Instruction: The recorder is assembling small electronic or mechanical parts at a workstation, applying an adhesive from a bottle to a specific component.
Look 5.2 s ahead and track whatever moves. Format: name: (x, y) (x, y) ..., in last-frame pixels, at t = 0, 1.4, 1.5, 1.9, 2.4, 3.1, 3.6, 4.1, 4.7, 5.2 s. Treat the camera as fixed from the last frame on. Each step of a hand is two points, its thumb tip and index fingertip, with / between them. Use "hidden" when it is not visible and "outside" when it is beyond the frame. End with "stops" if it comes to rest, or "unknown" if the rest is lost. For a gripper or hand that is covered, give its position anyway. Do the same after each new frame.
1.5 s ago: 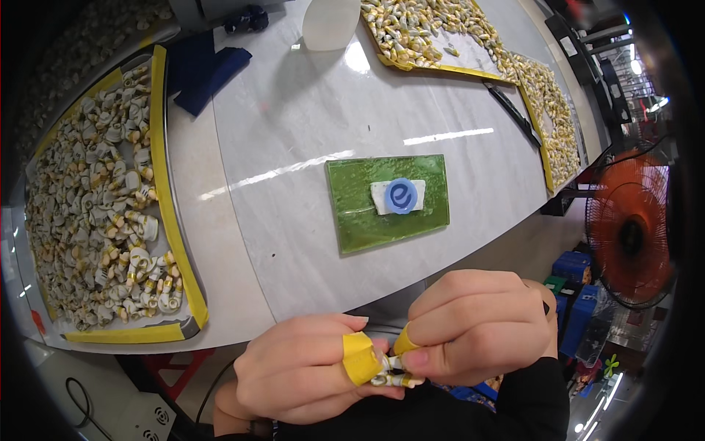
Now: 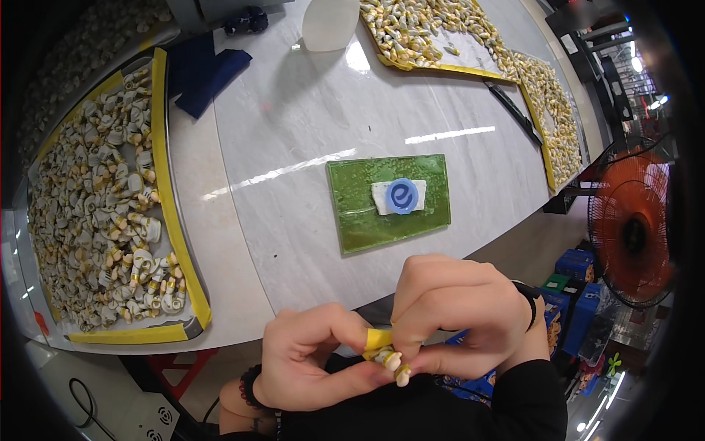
translucent glue bottle: (329, 22) (495, 211) (493, 212) (487, 229) (496, 226) (504, 187) (323, 8) stops
white and yellow figurine torso: hidden hidden hidden hidden outside (296, 371) (293, 334) (296, 336) (341, 361) (378, 357)
left hand: (382, 373)/(372, 352) (82, 83)/(76, 72) (84, 81)/(78, 71) (50, 92)/(52, 75) outside/(239, 436) (297, 402)/(305, 348) (295, 356)/(298, 309) (297, 360)/(302, 311) (324, 388)/(348, 335) (346, 346)/(393, 346)
right hand: (397, 374)/(411, 353) (483, 237)/(488, 198) (480, 239)/(485, 202) (477, 251)/(492, 222) (487, 246)/(506, 223) (487, 207)/(490, 174) (356, 19)/outside (467, 51)/(463, 43) (448, 214)/(434, 194) (433, 288)/(428, 296)

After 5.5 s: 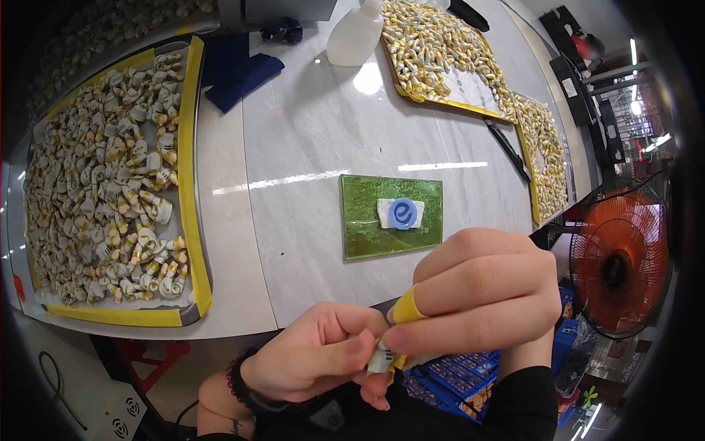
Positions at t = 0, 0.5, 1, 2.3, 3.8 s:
white and yellow figurine torso: (381, 358) (384, 360) (390, 351) (347, 358) (346, 357)
small figurine arm: (384, 343) hidden hidden (359, 375) (364, 375)
left hand: (356, 334)/(380, 358) (369, 337)/(389, 358) (373, 325)/(394, 350) (363, 393)/(356, 336) (358, 401)/(342, 338)
right hand: (414, 330)/(407, 324) (412, 342)/(412, 323) (405, 319)/(405, 315) (607, 184)/(611, 171) (438, 225)/(430, 215)

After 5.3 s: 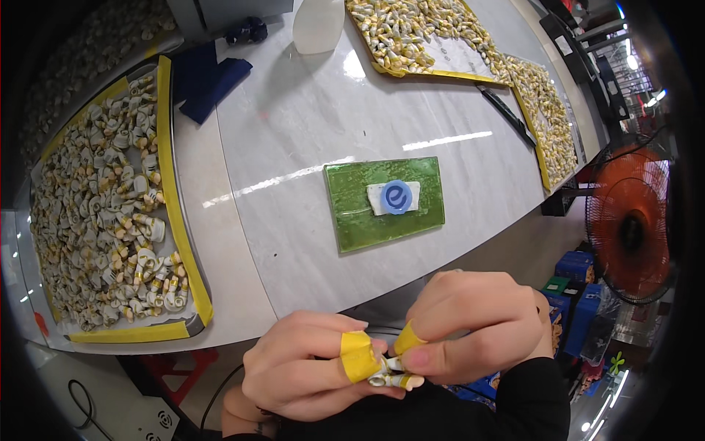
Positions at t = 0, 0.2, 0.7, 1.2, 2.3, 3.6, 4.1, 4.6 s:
white and yellow figurine torso: (380, 373) (384, 376) (383, 356) (380, 357) (394, 352) (418, 345) (408, 330) (405, 332)
small figurine arm: (408, 381) (408, 385) (408, 374) (393, 373) (407, 366) (446, 345) (434, 329) (422, 347)
small figurine arm: (395, 363) (396, 366) (401, 351) hidden (401, 350) (438, 328) (428, 311) (426, 333)
left hand: (394, 381)/(376, 360) (393, 379)/(374, 361) (403, 358)/(380, 332) (377, 371)/(375, 339) (385, 375)/(381, 346) (416, 378)/(397, 330) (414, 361)/(377, 325) (402, 352)/(385, 310)
right hand: (415, 358)/(416, 354) (422, 366)/(418, 356) (417, 351)/(413, 342) (410, 357)/(405, 344) (409, 375)/(412, 347) (438, 358)/(428, 329) (423, 345)/(414, 313) (419, 336)/(422, 323)

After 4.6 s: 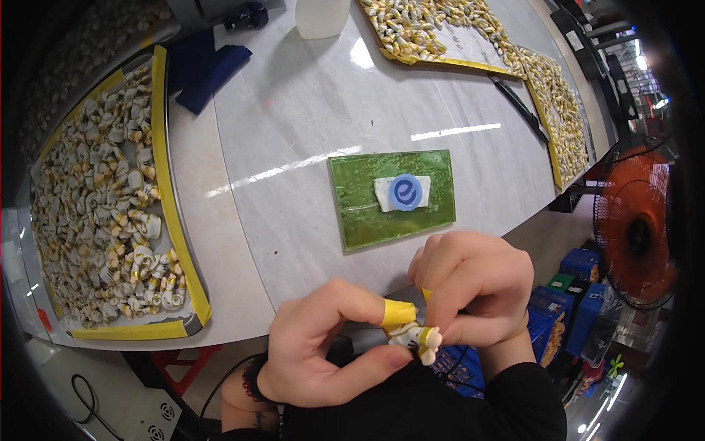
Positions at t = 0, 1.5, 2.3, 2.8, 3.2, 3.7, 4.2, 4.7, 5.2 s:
white and yellow figurine torso: hidden hidden (358, 402) (356, 358) (333, 362) (353, 371) (358, 357) (385, 354) (395, 363)
small figurine arm: hidden hidden hidden hidden hidden (423, 194) (414, 257) (393, 349) (401, 355)
left hand: (405, 357)/(389, 312) (69, 100)/(64, 82) (365, 419)/(381, 400) (345, 380)/(375, 331) (332, 391)/(355, 329) (340, 392)/(360, 341) (325, 358)/(370, 337) (360, 333)/(391, 349) (373, 343)/(398, 355)
right hand: (423, 340)/(427, 329) (487, 299)/(501, 282) (447, 48)/(446, 43) (447, 43)/(436, 34) (469, 183)/(456, 178) (447, 199)/(440, 191) (449, 204)/(429, 195) (422, 318)/(415, 326) (415, 347)/(414, 331)

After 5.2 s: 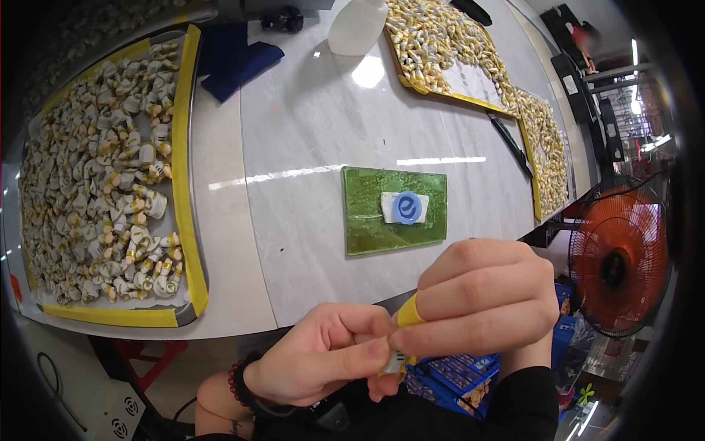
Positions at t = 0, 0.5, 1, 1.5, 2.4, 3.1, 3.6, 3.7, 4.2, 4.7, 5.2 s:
white and yellow figurine torso: (393, 362) (388, 347) (345, 344) (347, 340) (363, 344) (366, 345) (383, 367) (384, 367) (390, 368) (378, 350) (387, 367)
small figurine arm: (406, 348) (409, 355) (360, 356) (362, 351) (385, 355) (394, 354) (410, 374) (411, 374) (414, 374) (380, 374) (400, 385)
small figurine arm: hidden hidden hidden hidden hidden hidden (407, 350) (404, 353) (404, 354) (396, 366) (392, 373)
left hand: (375, 340)/(393, 355) (394, 371)/(389, 324) (372, 368)/(343, 323) (359, 365)/(348, 318) (379, 375)/(363, 322) (379, 374)/(364, 325) (393, 377)/(381, 349) (393, 376)/(383, 349) (393, 375)/(384, 351) (394, 372)/(379, 326) (385, 383)/(386, 359)
right hand: (418, 341)/(421, 325) (440, 345)/(428, 339) (602, 151)/(607, 129) (543, 156)/(545, 153) (457, 217)/(443, 206) (443, 220)/(434, 213) (420, 339)/(421, 335) (419, 343)/(421, 339) (416, 349)/(420, 341) (422, 353)/(423, 340) (398, 380)/(406, 363)

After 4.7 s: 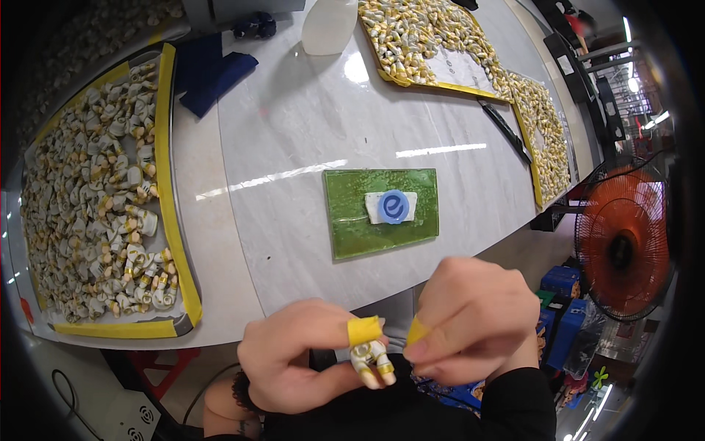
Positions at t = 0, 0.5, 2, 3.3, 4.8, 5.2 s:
white and yellow figurine torso: (367, 355) (377, 371) hidden hidden hidden hidden
white and yellow figurine torso: hidden hidden hidden (345, 367) (368, 363) (369, 361)
small figurine arm: (369, 378) (391, 389) hidden hidden hidden hidden
small figurine arm: hidden hidden hidden (422, 215) (368, 347) hidden
left hand: (384, 376)/(367, 330) (377, 386)/(378, 363) outside (336, 391)/(356, 344) (347, 332)/(377, 354) (348, 329)/(381, 348)
right hand: (410, 357)/(408, 346) (388, 384)/(394, 368) (455, 62)/(454, 53) (438, 222)/(431, 213) (384, 338)/(385, 343) (387, 336)/(385, 334)

